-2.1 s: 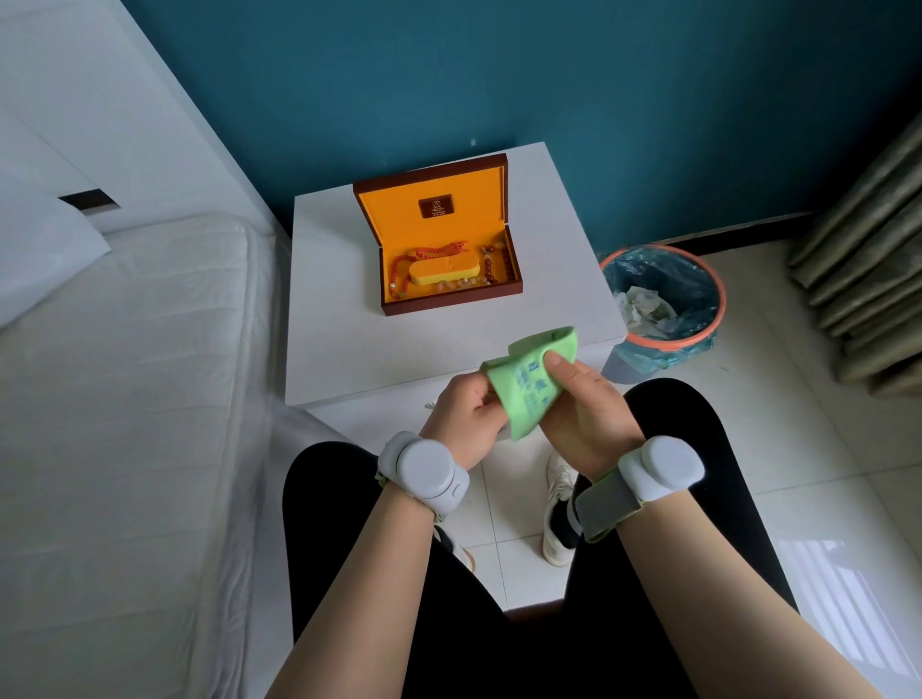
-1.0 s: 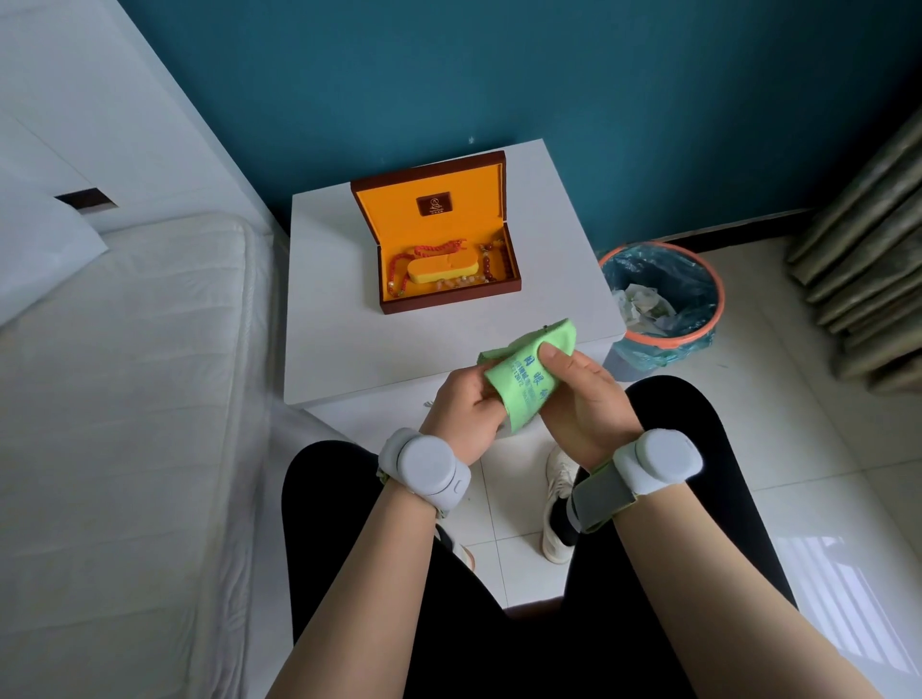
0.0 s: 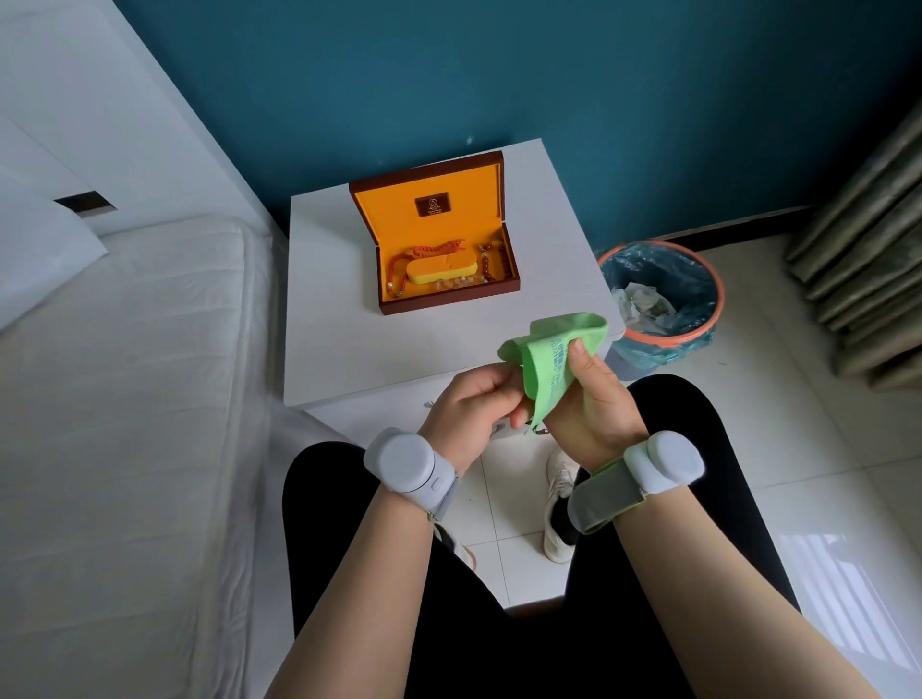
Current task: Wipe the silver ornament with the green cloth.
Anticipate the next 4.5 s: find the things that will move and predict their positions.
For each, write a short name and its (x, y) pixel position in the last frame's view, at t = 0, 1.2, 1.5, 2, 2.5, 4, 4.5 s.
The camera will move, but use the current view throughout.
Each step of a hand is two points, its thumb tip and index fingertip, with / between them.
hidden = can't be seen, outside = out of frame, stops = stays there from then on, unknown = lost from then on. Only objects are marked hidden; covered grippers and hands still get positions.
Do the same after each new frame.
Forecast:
right hand: (559, 337)/(509, 349) (559, 337)/(510, 349) (547, 352)/(511, 365) (563, 338)/(512, 352) (550, 350)/(508, 363) (577, 335)/(532, 335) (547, 352)/(509, 364)

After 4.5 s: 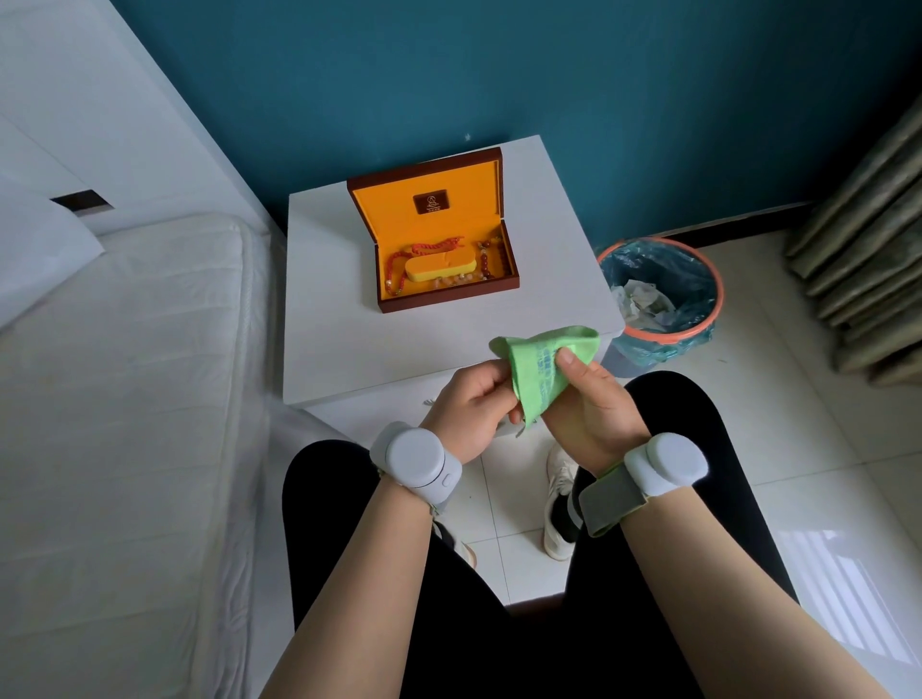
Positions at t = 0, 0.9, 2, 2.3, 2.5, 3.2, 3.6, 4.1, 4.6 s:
green polishing cloth: (542, 368) (534, 376) (545, 365) (564, 370) (568, 376) (506, 414) (510, 412) (514, 406) (538, 397)
silver ornament: hidden hidden hidden (505, 371) (470, 362) (464, 368) (459, 365) (468, 369) (499, 387)
left hand: (519, 383)/(530, 403) (517, 388)/(532, 403) (517, 386)/(522, 409) (498, 355)/(518, 360) (453, 338)/(473, 338) (445, 350)/(457, 351) (439, 348)/(448, 347) (449, 351)/(458, 348) (475, 380)/(472, 365)
right hand: (547, 349)/(508, 362) (540, 353)/(505, 372) (551, 341)/(502, 351) (579, 348)/(536, 340) (585, 355)/(544, 344) (528, 377)/(477, 383) (515, 391)/(483, 387) (517, 380)/(478, 372) (533, 367)/(501, 363)

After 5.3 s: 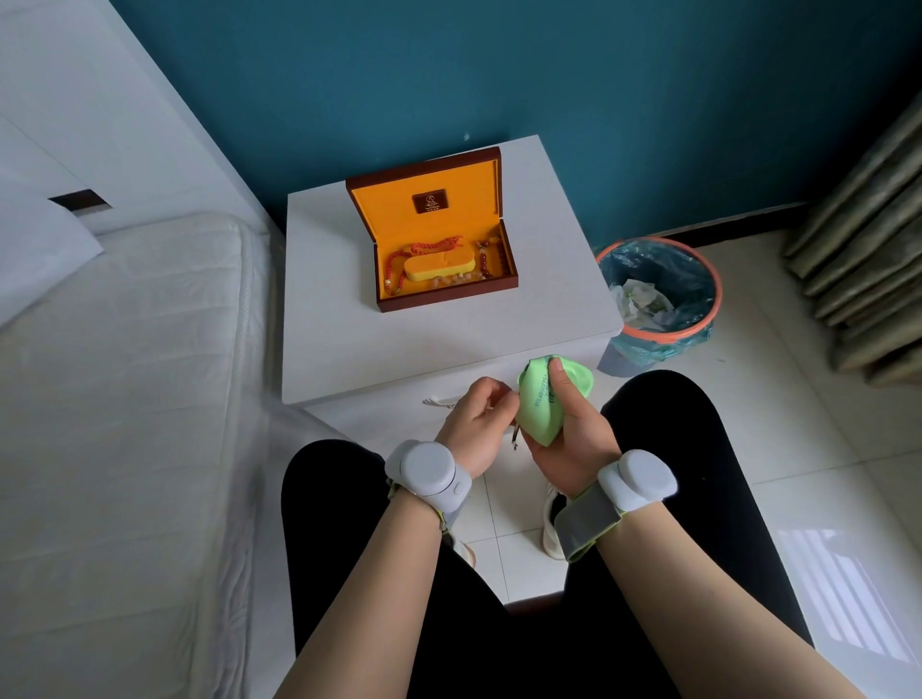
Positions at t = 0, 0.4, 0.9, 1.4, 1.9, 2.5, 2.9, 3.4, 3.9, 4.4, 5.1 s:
green polishing cloth: (545, 396) (550, 392) (552, 394) (551, 390) (549, 391) (546, 389) (551, 384) (554, 379) (549, 389) (550, 384) (551, 380)
silver ornament: (516, 424) (517, 423) (519, 421) hidden hidden (514, 370) (523, 375) (524, 379) (516, 378) (525, 377) (527, 386)
left hand: (516, 391)/(518, 402) (543, 416)/(548, 408) (520, 395)/(542, 412) (533, 402)/(538, 424) (517, 396)/(523, 419) (507, 391)/(509, 417) (519, 399)/(513, 418) (529, 403)/(537, 409) (512, 398)/(533, 416) (535, 405)/(538, 415) (538, 412)/(538, 409)
right hand: (545, 361)/(520, 374) (547, 357)/(522, 376) (531, 370)/(522, 380) (544, 355)/(534, 377) (528, 370)/(513, 374) (522, 380)/(506, 372) (538, 359)/(518, 367) (543, 350)/(520, 367) (530, 370)/(507, 372) (544, 351)/(527, 375) (547, 345)/(531, 372)

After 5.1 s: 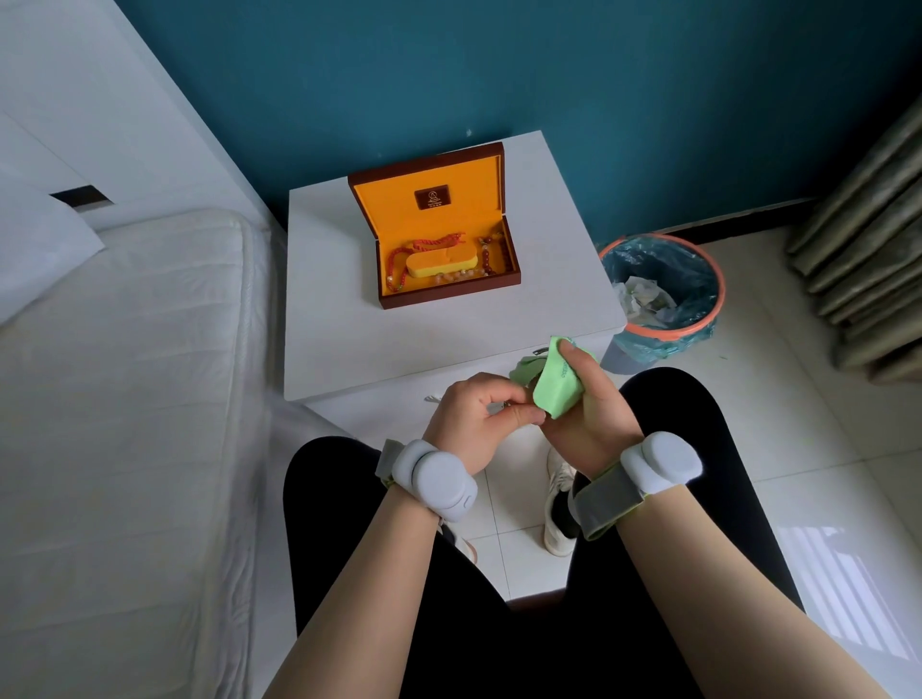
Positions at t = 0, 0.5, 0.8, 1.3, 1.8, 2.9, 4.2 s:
left hand: (541, 409)/(541, 406) (522, 403)/(530, 403) (520, 397)/(530, 402) (538, 412)/(543, 409) (523, 400)/(527, 406) (532, 406)/(532, 416) (547, 390)/(556, 403)
right hand: (550, 342)/(535, 370) (536, 361)/(520, 370) (535, 364)/(515, 370) (547, 350)/(531, 372) (533, 371)/(511, 371) (547, 354)/(519, 369) (543, 358)/(518, 370)

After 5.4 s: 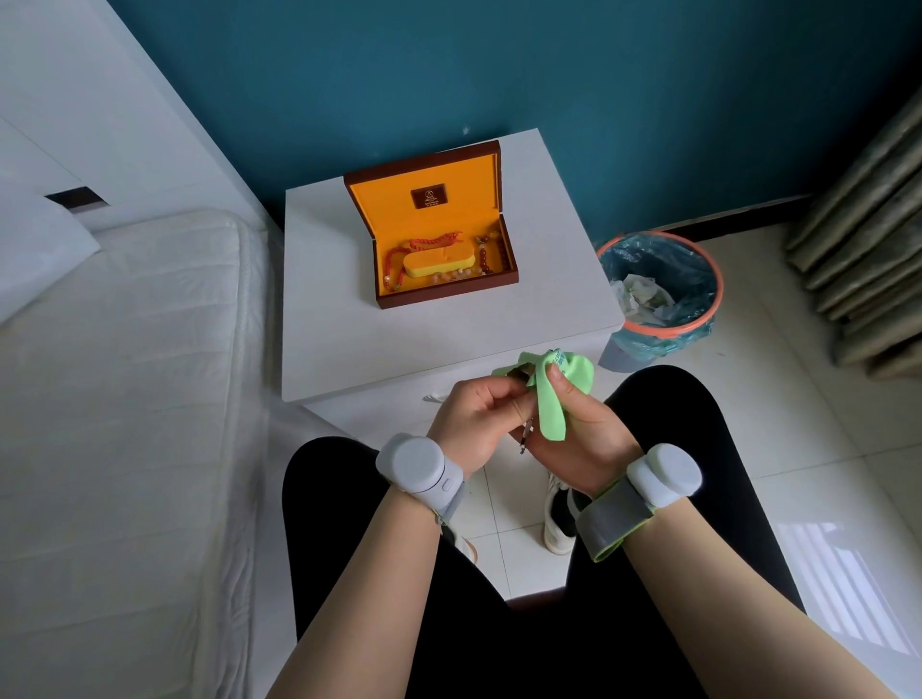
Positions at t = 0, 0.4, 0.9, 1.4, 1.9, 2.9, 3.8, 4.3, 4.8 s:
left hand: (540, 393)/(553, 404) (549, 406)/(559, 421) (547, 411)/(556, 419) (544, 407)/(549, 413) (534, 402)/(548, 405) (549, 418)/(548, 429) (534, 397)/(546, 411) (544, 403)/(546, 425) (543, 407)/(547, 426)
right hand: (535, 360)/(511, 377) (558, 346)/(523, 371) (555, 348)/(520, 373) (538, 360)/(509, 379) (532, 367)/(498, 380) (555, 351)/(526, 373) (532, 374)/(509, 378) (549, 355)/(522, 375) (554, 347)/(525, 372)

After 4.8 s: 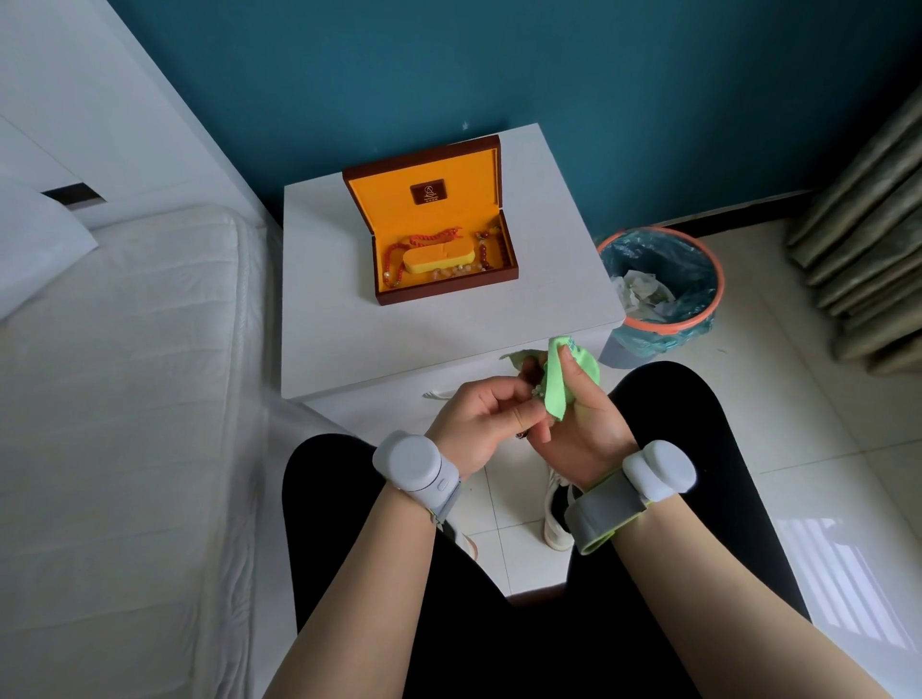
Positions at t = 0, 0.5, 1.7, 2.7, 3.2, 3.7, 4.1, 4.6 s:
green polishing cloth: (562, 373) (560, 383) (575, 371) (569, 384) (579, 370) (576, 375) (568, 388) (585, 368)
silver ornament: (536, 396) (524, 404) (535, 374) (532, 387) (542, 378) (540, 380) hidden hidden
left hand: (544, 403)/(548, 423) (538, 401)/(550, 406) (526, 383)/(531, 418) (534, 390)/(542, 400) (539, 398)/(549, 410) stops
right hand: (555, 344)/(526, 368) (525, 378)/(517, 381) (560, 344)/(552, 354) (538, 375)/(531, 377) (562, 346)/(558, 353) (552, 353)/(553, 363) (539, 374)/(535, 377) (568, 347)/(565, 353)

